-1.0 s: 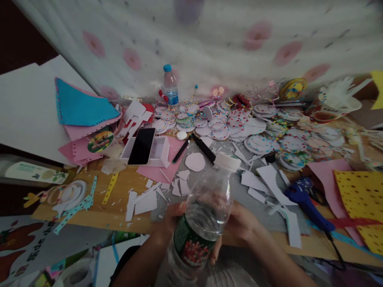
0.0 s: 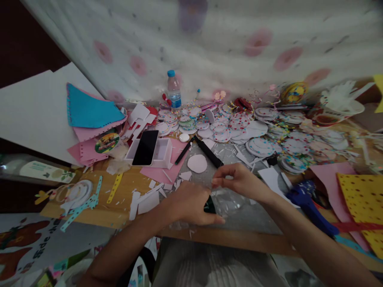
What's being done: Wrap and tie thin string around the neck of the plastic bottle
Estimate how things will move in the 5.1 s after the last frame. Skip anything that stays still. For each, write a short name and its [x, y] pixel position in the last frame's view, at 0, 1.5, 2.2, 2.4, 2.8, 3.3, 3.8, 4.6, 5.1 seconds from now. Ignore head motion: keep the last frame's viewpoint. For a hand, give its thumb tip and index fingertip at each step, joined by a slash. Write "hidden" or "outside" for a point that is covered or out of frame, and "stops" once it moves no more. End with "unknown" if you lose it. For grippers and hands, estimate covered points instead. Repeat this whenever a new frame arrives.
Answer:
clear plastic bottle with green label and white cap: [209, 206] [206, 189] [206, 189] [206, 189] [206, 190] [205, 185] [204, 183] stops
thin string: [211, 187] [215, 189] [214, 185] [225, 181] [214, 188] stops
left hand: [224, 221]/[205, 202] [216, 200]/[208, 181] [215, 201]/[208, 183] [214, 200]/[208, 182] [212, 197]/[208, 184] [214, 193]/[206, 182] [214, 195]/[206, 178] [214, 192]/[206, 177] [212, 192]/[206, 177]
right hand: [211, 182]/[214, 187] [219, 192]/[218, 194] [222, 190]/[218, 188] [236, 183]/[232, 181] [216, 182]/[216, 199] [216, 182]/[217, 196] [215, 179]/[219, 195] [213, 182]/[219, 200] [215, 186]/[219, 203]

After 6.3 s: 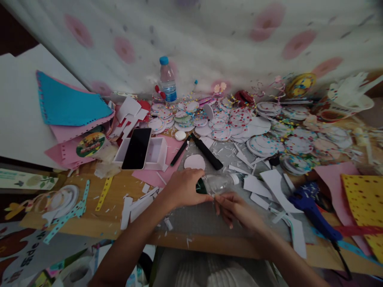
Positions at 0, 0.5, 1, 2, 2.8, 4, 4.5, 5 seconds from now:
clear plastic bottle with green label and white cap: [202, 186] [202, 186] [202, 187] [202, 187] [202, 187] [199, 207] [198, 209] [200, 206]
thin string: [213, 195] [213, 196] [213, 197] [213, 196] [215, 198] [219, 193] [211, 190] [213, 186]
left hand: [212, 199]/[204, 179] [212, 199]/[204, 178] [212, 200]/[204, 177] [212, 199]/[205, 178] [213, 200]/[206, 177] [211, 195]/[206, 187] [201, 191]/[202, 191] [201, 189]/[202, 189]
right hand: [214, 194]/[217, 214] [214, 195]/[218, 214] [215, 197]/[217, 215] [213, 194]/[218, 214] [216, 198]/[220, 217] [224, 191]/[222, 201] [214, 188]/[215, 198] [215, 184]/[222, 199]

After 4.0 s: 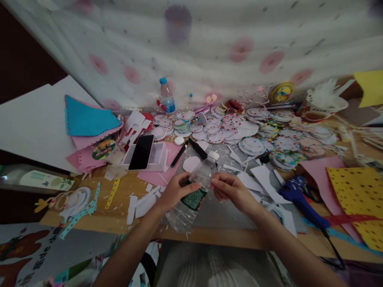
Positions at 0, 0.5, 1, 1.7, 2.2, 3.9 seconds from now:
clear plastic bottle with green label and white cap: [193, 195] [194, 200] [196, 197] [195, 198] [192, 196] [199, 210]
left hand: [202, 184]/[200, 180] [195, 183]/[198, 185] [197, 182]/[198, 184] [196, 182]/[198, 185] [191, 180]/[194, 186] [197, 186]/[203, 183]
right hand: [212, 179]/[213, 190] [205, 179]/[208, 189] [207, 177]/[214, 190] [205, 178]/[214, 194] [202, 178]/[210, 191] [219, 201]/[197, 185]

